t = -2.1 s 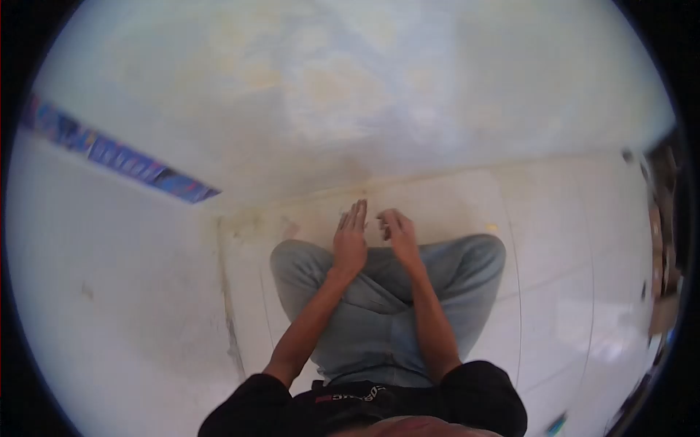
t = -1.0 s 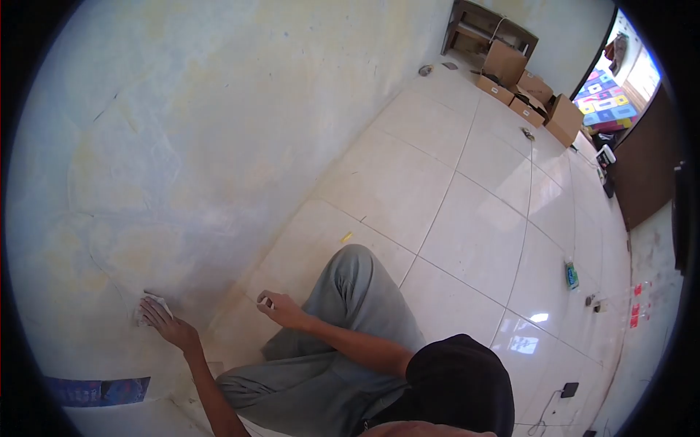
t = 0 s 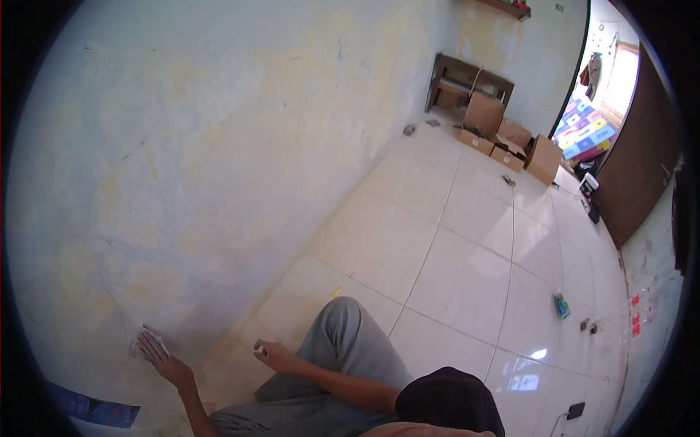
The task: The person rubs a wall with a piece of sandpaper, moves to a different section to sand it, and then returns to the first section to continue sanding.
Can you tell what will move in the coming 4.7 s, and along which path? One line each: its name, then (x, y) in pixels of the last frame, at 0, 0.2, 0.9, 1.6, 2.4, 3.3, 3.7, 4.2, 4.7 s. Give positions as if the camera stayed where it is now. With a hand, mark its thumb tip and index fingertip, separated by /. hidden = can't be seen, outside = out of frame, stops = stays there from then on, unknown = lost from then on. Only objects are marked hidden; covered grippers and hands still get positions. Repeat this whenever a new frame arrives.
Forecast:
folded piece of sandpaper: (148, 344) (131, 318) (149, 344) (155, 342) (149, 340) (140, 325) (156, 343) (159, 346) (157, 358)
left hand: (161, 348)/(142, 327) (146, 331)/(127, 305) (163, 347)/(144, 327) (171, 350)/(149, 328) (160, 347)/(144, 324) (149, 334)/(135, 306) (166, 351)/(150, 326) (172, 351)/(155, 329) (174, 367)/(153, 348)
right hand: (255, 351)/(256, 345) (255, 354)/(257, 349) (257, 357)/(259, 352) (252, 357)/(252, 353) (250, 357)/(249, 352) (253, 355)/(253, 348) (253, 356)/(253, 349) (251, 357)/(251, 350) (250, 365)/(247, 361)

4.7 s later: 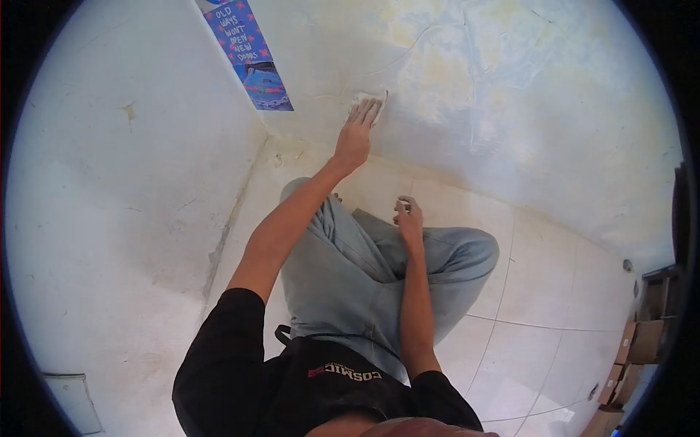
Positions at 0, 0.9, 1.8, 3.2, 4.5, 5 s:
folded piece of sandpaper: (369, 107) (377, 96) (391, 91) (391, 92) (391, 91) (383, 102)
left hand: (368, 126)/(378, 101) (382, 109)/(391, 88) (389, 106)/(400, 81) (385, 110)/(399, 84) (389, 105)/(403, 82) (378, 117)/(394, 92)

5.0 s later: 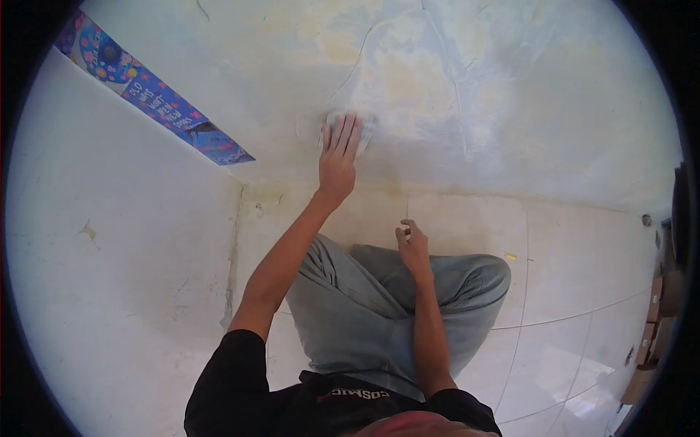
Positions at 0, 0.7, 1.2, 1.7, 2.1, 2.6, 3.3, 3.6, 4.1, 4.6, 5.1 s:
folded piece of sandpaper: (347, 131) (358, 107) (346, 136) (345, 141) (345, 131) (331, 136) (356, 97) (348, 131) (348, 120) (351, 118) (359, 120)
left hand: (347, 149)/(357, 115) (357, 128)/(368, 94) (348, 152)/(355, 121) (345, 154)/(355, 125) (347, 149)/(355, 118) (342, 146)/(336, 121) (353, 120)/(364, 83) (344, 147)/(356, 117) (346, 137)/(358, 106) (355, 128)/(365, 104) (359, 141)/(369, 108)
right hand: (398, 227)/(403, 220) (397, 226)/(402, 219) (398, 227)/(402, 220) (399, 226)/(405, 219) (398, 227)/(404, 219) (385, 233)/(392, 221) stops

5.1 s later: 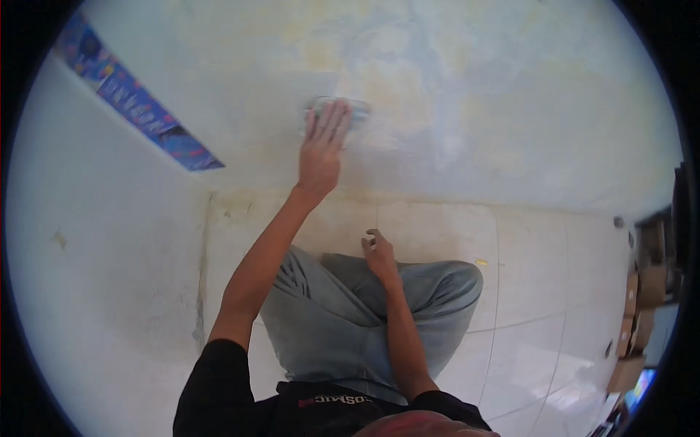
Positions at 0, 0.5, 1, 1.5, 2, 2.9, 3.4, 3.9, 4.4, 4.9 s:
folded piece of sandpaper: (334, 119) (337, 104) (332, 117) (326, 136) (323, 142) (350, 120) (332, 123) (332, 112) (349, 90) (358, 89)
left hand: (332, 141)/(346, 106) (337, 121)/(347, 86) (326, 134)/(345, 102) (322, 151)/(339, 122) (316, 152)/(327, 126) (346, 134)/(366, 106) (324, 139)/(346, 111) (322, 127)/(344, 98) (337, 112)/(368, 75) (345, 113)/(377, 80)
right hand: (361, 238)/(365, 231) (358, 238)/(366, 232) (358, 240)/(365, 232) (359, 240)/(366, 232) (358, 239)/(367, 226) (376, 231)/(385, 221) (367, 228)/(376, 219) stops

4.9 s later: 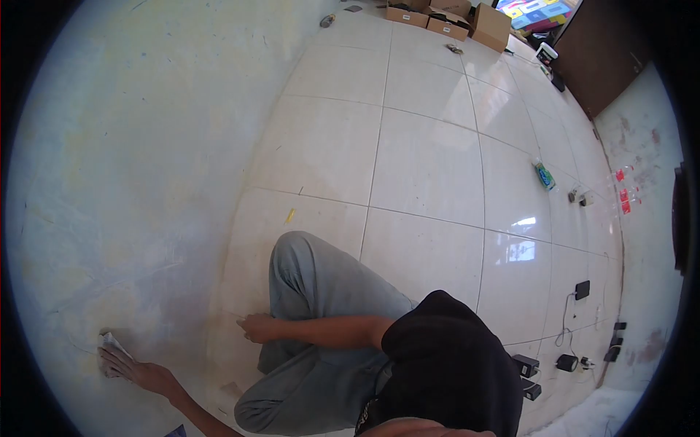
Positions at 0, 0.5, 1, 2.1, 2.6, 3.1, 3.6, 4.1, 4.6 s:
folded piece of sandpaper: (114, 354) (133, 355) (134, 357) (134, 351) (123, 355) (127, 359) (136, 361) stops
left hand: (133, 362)/(105, 343) (150, 364)/(122, 345) (150, 363)/(122, 347) (150, 355)/(123, 344) (138, 356)/(112, 348) (141, 359)/(113, 350) (149, 364)/(121, 350) (155, 367)/(127, 351) (158, 368)/(129, 350)

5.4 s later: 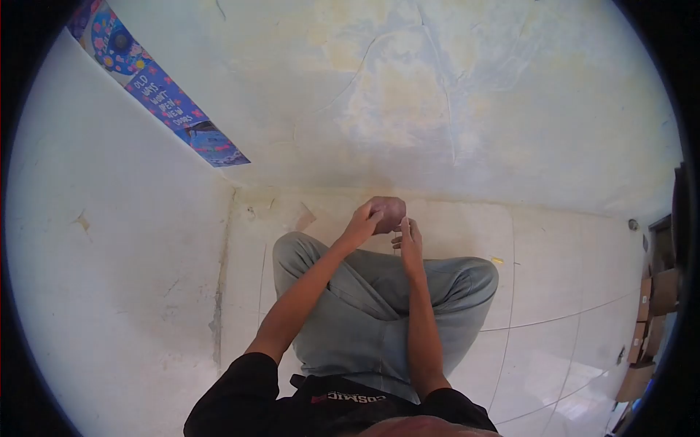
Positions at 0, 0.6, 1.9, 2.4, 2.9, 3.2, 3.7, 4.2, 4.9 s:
folded piece of sandpaper: (386, 214) (392, 216) (431, 156) (431, 160) (431, 152) (431, 147) (429, 154) (430, 147) (441, 144)
right hand: (400, 218)/(399, 217) (395, 209)/(396, 210) (411, 164)/(427, 141) (410, 164)/(424, 140) unknown

